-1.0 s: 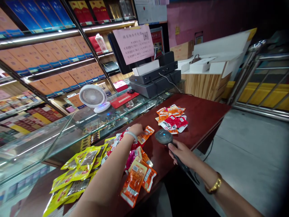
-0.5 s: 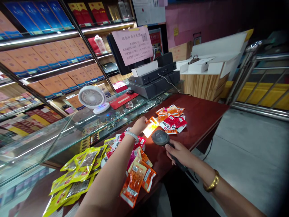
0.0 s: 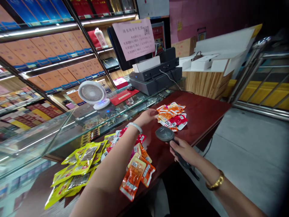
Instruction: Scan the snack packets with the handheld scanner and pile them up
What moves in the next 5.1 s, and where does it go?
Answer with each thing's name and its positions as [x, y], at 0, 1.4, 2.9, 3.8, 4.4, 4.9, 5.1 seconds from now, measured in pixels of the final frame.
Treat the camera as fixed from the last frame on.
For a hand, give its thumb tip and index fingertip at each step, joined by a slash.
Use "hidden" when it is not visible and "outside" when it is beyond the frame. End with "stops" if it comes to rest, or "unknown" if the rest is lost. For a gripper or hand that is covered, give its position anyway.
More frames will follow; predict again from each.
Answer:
black handheld barcode scanner: [172, 143] [172, 155] [170, 174] [165, 156] [176, 146] [170, 156] [169, 157]
orange and cream snack packet: [133, 177] [148, 143] [168, 123] [168, 123] hidden hidden hidden
orange and cream snack packet: hidden hidden [134, 161] [141, 150] [167, 122] stops
left hand: [159, 118]/[157, 114] [144, 145]/[141, 142] [132, 171]/[122, 167] [139, 161]/[137, 158] [156, 119]/[154, 116] [140, 156]/[138, 143] [139, 152]/[134, 145]
right hand: [169, 141]/[168, 145] [173, 156]/[170, 161] [169, 177]/[171, 182] [165, 156]/[165, 162] [176, 145]/[171, 149] [168, 155]/[170, 161] [167, 157]/[168, 162]

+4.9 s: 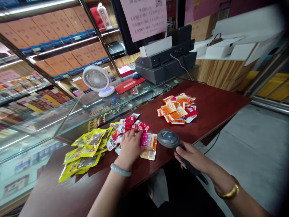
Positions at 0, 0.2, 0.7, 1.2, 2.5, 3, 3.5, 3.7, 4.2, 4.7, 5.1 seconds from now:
black handheld barcode scanner: [176, 148] [175, 149] [175, 142] [178, 144] [177, 146] [178, 144] [169, 148] [166, 145] [164, 141] stops
magenta snack packet: [147, 140] [145, 140] [148, 128] [170, 109] stops
orange and cream snack packet: [150, 151] [150, 151] [150, 151] [150, 151] [149, 127] [157, 105] stops
orange and cream snack packet: hidden hidden [140, 147] [140, 147] [140, 147] [140, 147] [140, 147] [138, 142] [140, 130] [151, 122] [159, 124]
left hand: [144, 145]/[142, 133] [143, 141]/[138, 134] [145, 128]/[144, 123] [159, 110]/[157, 106] [145, 126]/[142, 124] [159, 109]/[155, 104] [144, 140]/[141, 132] [144, 138]/[140, 133] [142, 128]/[140, 124] [147, 127]/[146, 120] [142, 132]/[138, 126]
right hand: [175, 147]/[175, 153] [173, 149]/[173, 154] [174, 141]/[169, 144] [176, 143]/[174, 147] [175, 145]/[174, 150] [176, 144]/[173, 147] [167, 149]/[166, 152] [164, 146]/[163, 149] [164, 140]/[160, 144] stops

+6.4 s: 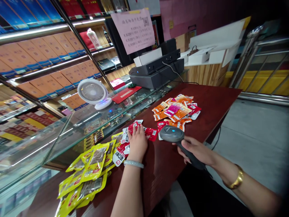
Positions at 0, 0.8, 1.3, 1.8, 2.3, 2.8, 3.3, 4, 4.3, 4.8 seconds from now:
black handheld barcode scanner: [179, 142] [179, 143] [179, 142] [180, 141] [182, 139] [177, 137] [170, 125] [179, 127] [175, 128] [174, 123]
red and white snack packet: [150, 134] [153, 139] [152, 132] [154, 132] [163, 124] hidden hidden hidden hidden hidden
red and white snack packet: hidden hidden hidden hidden hidden [134, 125] [145, 121] hidden hidden hidden
red and white snack packet: hidden hidden hidden hidden hidden hidden hidden [137, 123] [140, 116] [148, 114]
left hand: [148, 135]/[144, 126] [152, 137]/[147, 132] [150, 132]/[147, 129] [149, 133]/[150, 126] [154, 124]/[151, 117] [133, 130]/[128, 125] [144, 125]/[139, 120] [137, 126]/[132, 127] [137, 119]/[134, 120] unknown
right hand: [181, 141]/[174, 146] [181, 141]/[174, 146] [181, 141]/[173, 145] [181, 140]/[175, 146] [184, 138]/[175, 143] [178, 134]/[173, 141] [168, 123]/[166, 128] [176, 125]/[178, 131] [172, 127]/[174, 133] [171, 120]/[170, 126]

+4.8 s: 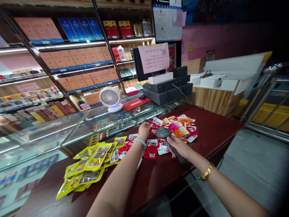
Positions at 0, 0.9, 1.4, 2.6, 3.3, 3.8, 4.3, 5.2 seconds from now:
black handheld barcode scanner: [169, 140] [171, 153] [171, 149] [166, 143] [162, 149] [162, 148] [173, 144] [166, 150]
red and white snack packet: [149, 127] [163, 127] hidden hidden hidden hidden hidden hidden
red and white snack packet: [151, 149] [149, 139] [164, 129] hidden hidden hidden hidden hidden
red and white snack packet: hidden hidden [132, 140] [151, 129] [162, 127] hidden hidden hidden
red and white snack packet: hidden hidden hidden hidden [134, 148] [141, 144] [152, 138] [163, 135]
right hand: [167, 137]/[166, 142] [169, 150]/[169, 155] [169, 146]/[169, 152] [163, 140]/[165, 146] [159, 148]/[161, 153] [159, 146]/[161, 151] [171, 141]/[172, 147] [163, 149]/[163, 153]

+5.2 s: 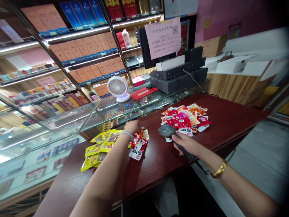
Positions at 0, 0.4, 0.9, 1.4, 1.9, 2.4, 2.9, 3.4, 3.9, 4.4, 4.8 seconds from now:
black handheld barcode scanner: [174, 137] [174, 137] [182, 133] [186, 134] [172, 139] [177, 132] [187, 134] [176, 138] [175, 131] [186, 133] [178, 139]
orange snack packet: [144, 134] [143, 129] [159, 122] [174, 114] hidden hidden hidden hidden hidden hidden hidden
orange snack packet: hidden hidden hidden hidden [145, 136] [158, 125] [183, 117] [183, 117] [183, 117] hidden hidden
red and white snack packet: hidden hidden hidden hidden [145, 144] [145, 144] [145, 144] [151, 141] [161, 130] [182, 115] [182, 115]
left hand: [143, 128]/[139, 128] [142, 118]/[139, 122] [156, 112]/[153, 116] [163, 113]/[161, 112] [143, 135]/[142, 132] [156, 120]/[157, 122] [169, 115]/[167, 112] [151, 134]/[150, 131] [155, 120]/[155, 125] [171, 111]/[172, 111] [146, 127]/[145, 126]
right hand: [171, 136]/[171, 140] [171, 136]/[172, 141] [179, 130]/[180, 136] [184, 131]/[184, 137] [170, 138]/[170, 143] [174, 130]/[176, 136] [184, 132]/[184, 138] [173, 137]/[174, 142] [172, 129]/[172, 135] [184, 131]/[182, 136] [174, 139]/[174, 144]

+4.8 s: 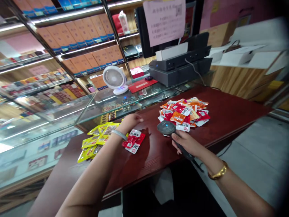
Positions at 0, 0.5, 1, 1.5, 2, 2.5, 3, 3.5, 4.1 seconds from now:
black handheld barcode scanner: [174, 134] [158, 141] [160, 142] [164, 139] [177, 132] [179, 134] [160, 146] [167, 140] [161, 133]
red and white snack packet: [137, 136] [137, 136] [139, 137] [144, 121] [157, 113] [167, 113] hidden hidden hidden
red and white snack packet: [132, 145] [132, 145] [132, 145] [132, 145] [132, 145] [132, 145] [138, 145] [147, 126] [166, 112]
left hand: [142, 121]/[141, 120] [134, 142]/[128, 140] [136, 140]/[130, 140] [142, 121]/[137, 123] [157, 112]/[152, 115] [158, 116]/[157, 113] [138, 146]/[134, 141] [147, 128]/[143, 124] [138, 120]/[134, 114]
right hand: [170, 134]/[170, 139] [154, 142]/[157, 147] [156, 143]/[158, 147] [161, 139]/[162, 143] [176, 130]/[174, 135] [177, 133]/[174, 138] [157, 146]/[158, 150] [165, 140]/[163, 144] [159, 131]/[160, 137]

